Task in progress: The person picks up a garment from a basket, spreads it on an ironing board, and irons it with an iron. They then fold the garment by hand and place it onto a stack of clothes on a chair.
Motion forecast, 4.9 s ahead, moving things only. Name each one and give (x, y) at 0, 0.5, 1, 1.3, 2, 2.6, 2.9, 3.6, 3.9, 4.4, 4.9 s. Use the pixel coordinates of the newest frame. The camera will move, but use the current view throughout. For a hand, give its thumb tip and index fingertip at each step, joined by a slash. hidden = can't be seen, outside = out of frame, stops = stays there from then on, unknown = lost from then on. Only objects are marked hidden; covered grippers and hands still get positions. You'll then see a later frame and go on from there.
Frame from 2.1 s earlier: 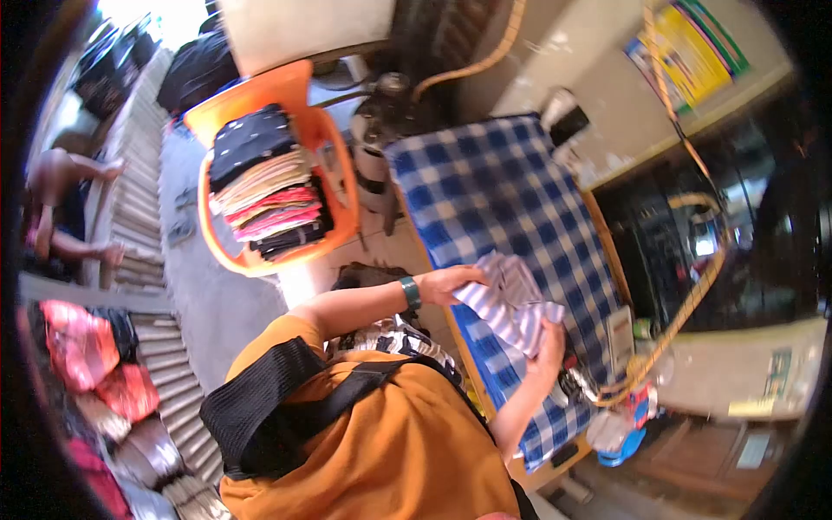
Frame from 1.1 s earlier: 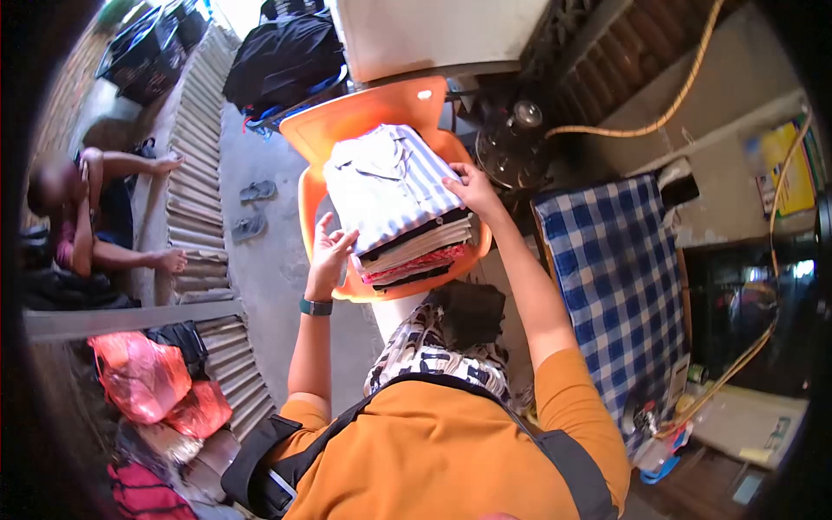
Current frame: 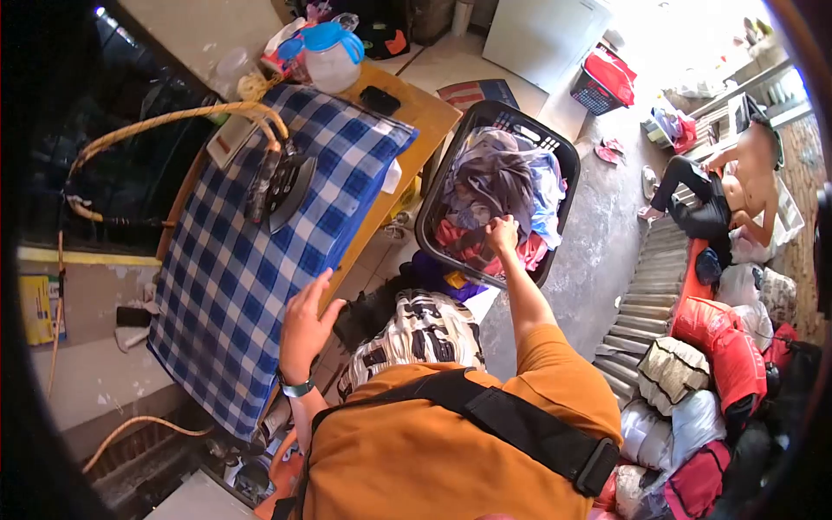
large gray-purple cloth: (494, 185) (399, 222) (167, 304) (176, 331) (210, 305) (149, 274) (165, 298) (231, 289) (207, 313) (199, 322) (187, 332)
left hand: (340, 299)/(329, 269) (380, 270)/(369, 235) (109, 366)/(107, 347) (153, 402)/(158, 388) (204, 309)/(200, 302) (111, 364)/(105, 359) (105, 381)/(109, 378) (238, 354)/(240, 363) (203, 374)/(209, 378) (196, 371)/(202, 370) (182, 374)/(196, 375)
right hand: (490, 221)/(496, 218) (341, 285)/(325, 270) (277, 236)/(257, 216) (200, 269)/(166, 253) (240, 260)/(234, 254) (317, 56)/(311, 45) (343, 9)/(328, 13) (247, 342)/(242, 340) (215, 352)/(217, 348) (194, 336)/(203, 332) (201, 374)/(182, 361)

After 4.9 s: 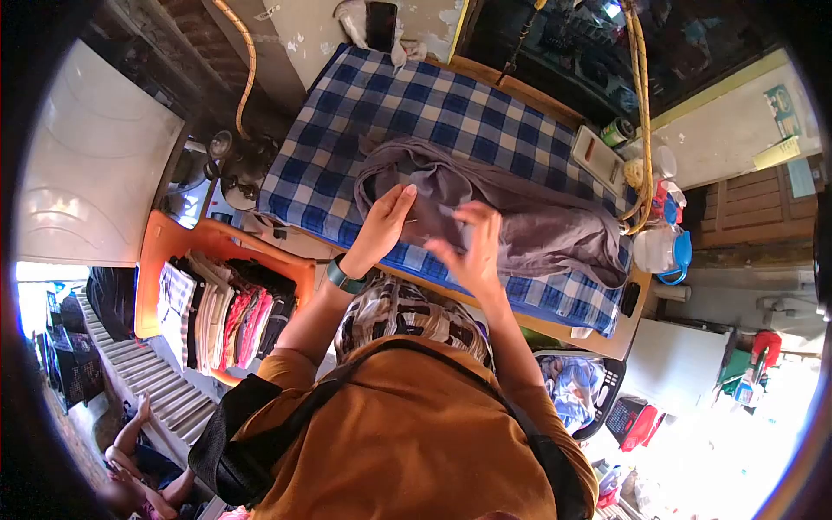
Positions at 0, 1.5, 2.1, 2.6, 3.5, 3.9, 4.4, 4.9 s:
large gray-purple cloth: (491, 212) (498, 220) (576, 274) (626, 318) (566, 406) (503, 378) (465, 350) (456, 274)
left hand: (413, 184)/(414, 207) (291, 300)/(291, 300) (280, 296)/(278, 300) (388, 247)/(383, 243) (469, 341)/(480, 335) (401, 378)/(397, 368) (243, 280)/(244, 257) (256, 163)/(251, 150)
right hand: (436, 233)/(458, 209) (705, 147)/(704, 152) unknown

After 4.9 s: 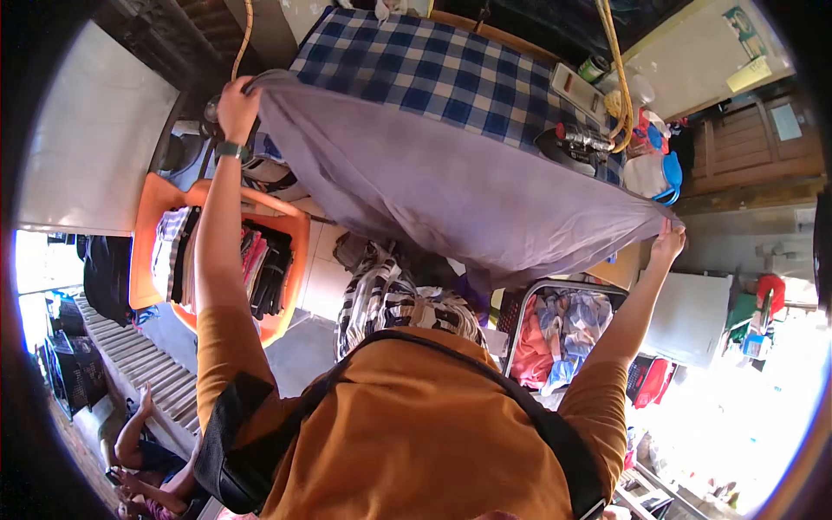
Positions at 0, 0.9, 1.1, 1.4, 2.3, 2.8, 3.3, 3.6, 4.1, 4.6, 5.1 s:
striped lavender and white shirt: (168, 244) (182, 185) (178, 194) (177, 194) (151, 219) (167, 221) (157, 274) (141, 292) (151, 282) (149, 276) (154, 271)
large gray-purple cloth: (449, 188) (404, 144) stops
stack of folded clothes: (250, 264) (208, 222) (222, 225) (224, 233) (161, 270) (176, 264) (174, 288) (158, 288) (169, 303) (167, 295) (176, 290)
left hand: (257, 85)/(252, 76) (232, 179)/(210, 166) (227, 194)/(208, 181) (222, 196)/(210, 180) (206, 235)/(189, 216) (187, 264)/(195, 272) unknown
right hand: (681, 220)/(679, 220) (482, 183)/(497, 164) unknown

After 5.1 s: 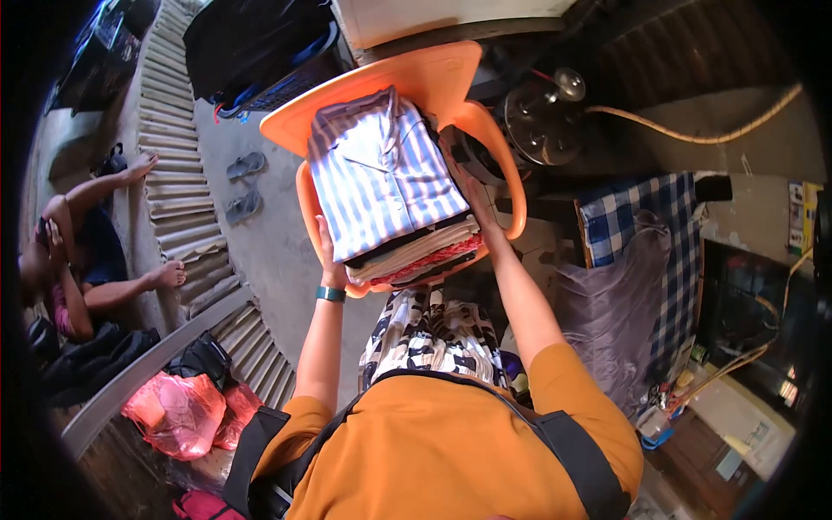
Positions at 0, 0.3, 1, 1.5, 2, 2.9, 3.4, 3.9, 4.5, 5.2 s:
large gray-purple cloth: (618, 312) (618, 312) (619, 334) (608, 339) (619, 342) (621, 355) (620, 378) (559, 333) (664, 450) (641, 432)
stack of folded clothes: (416, 253) (459, 270) stops
left hand: (318, 217)/(341, 204) (321, 242)/(331, 237) (598, 306)/(587, 277) (550, 234)/(539, 225) (642, 269)/(648, 266) (665, 299)/(664, 291) (683, 284)/(689, 282) (716, 228)/(713, 219) (673, 460)/(679, 455) (666, 326)/(685, 324)
right hand: (478, 172)/(461, 174) (508, 220)/(499, 223) (602, 378)/(605, 377) (635, 403)/(638, 403) (639, 378)/(644, 376) (636, 421)/(639, 424) (613, 478)/(613, 480) (630, 477)/(627, 478) (696, 460)/(700, 459) outside

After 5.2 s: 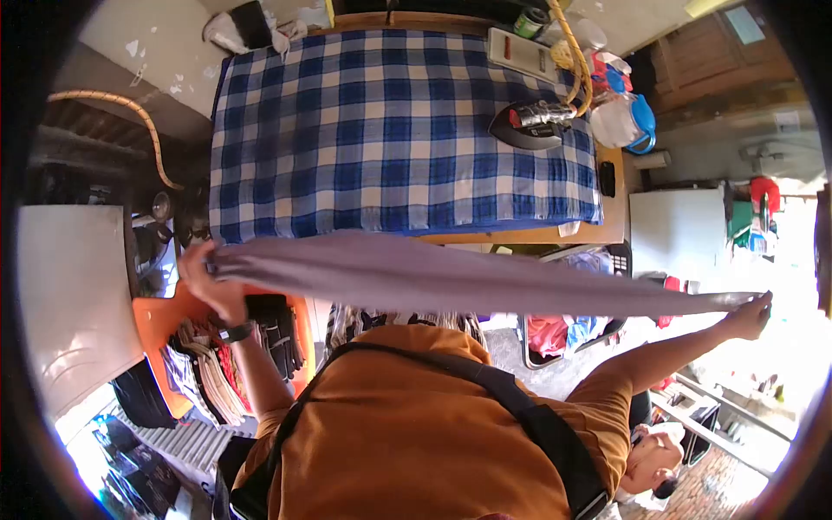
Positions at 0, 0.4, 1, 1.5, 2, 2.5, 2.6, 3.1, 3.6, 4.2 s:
large gray-purple cloth: (449, 277) (420, 203) (418, 188) (407, 204) (416, 216) (339, 288) (347, 330) (306, 292) (328, 247) (344, 224)
left hand: (228, 253)/(216, 233) (209, 129)/(215, 116) (277, 121)/(270, 125) (401, 188)/(403, 182) (385, 234)/(380, 225) (156, 362)/(154, 359) (139, 359)/(137, 350) (102, 301)/(102, 291) (131, 234)/(123, 228) (268, 130)/(265, 120)
right hand: (766, 282)/(765, 282) (685, 200)/(677, 204) (636, 186)/(638, 183) (418, 190)/(424, 187) (423, 170)/(424, 171) (472, 184)/(485, 179) (548, 269)/(577, 245) (637, 146)/(647, 128) (672, 117)/(678, 105) (280, 132)/(278, 108)

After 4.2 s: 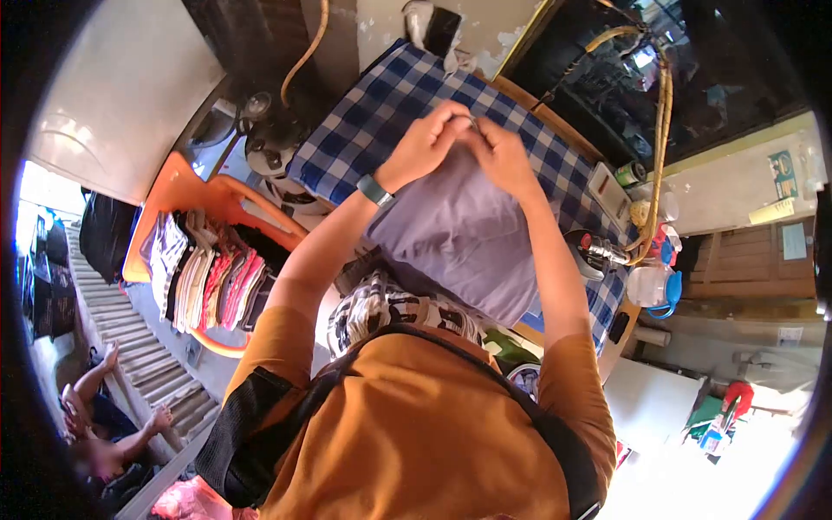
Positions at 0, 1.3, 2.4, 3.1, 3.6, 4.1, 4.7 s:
large gray-purple cloth: (462, 234) (496, 257) (474, 209) (448, 204) (458, 182) (463, 204) (465, 215)
left hand: (464, 127)/(464, 119) (435, 98)/(435, 86) (406, 122)/(396, 125) (412, 110)/(412, 106) (413, 59)/(410, 61) (448, 96)/(443, 91) (444, 91)/(439, 86)
right hand: (466, 135)/(475, 119) (681, 416)/(681, 419) (543, 269)/(550, 271) stops

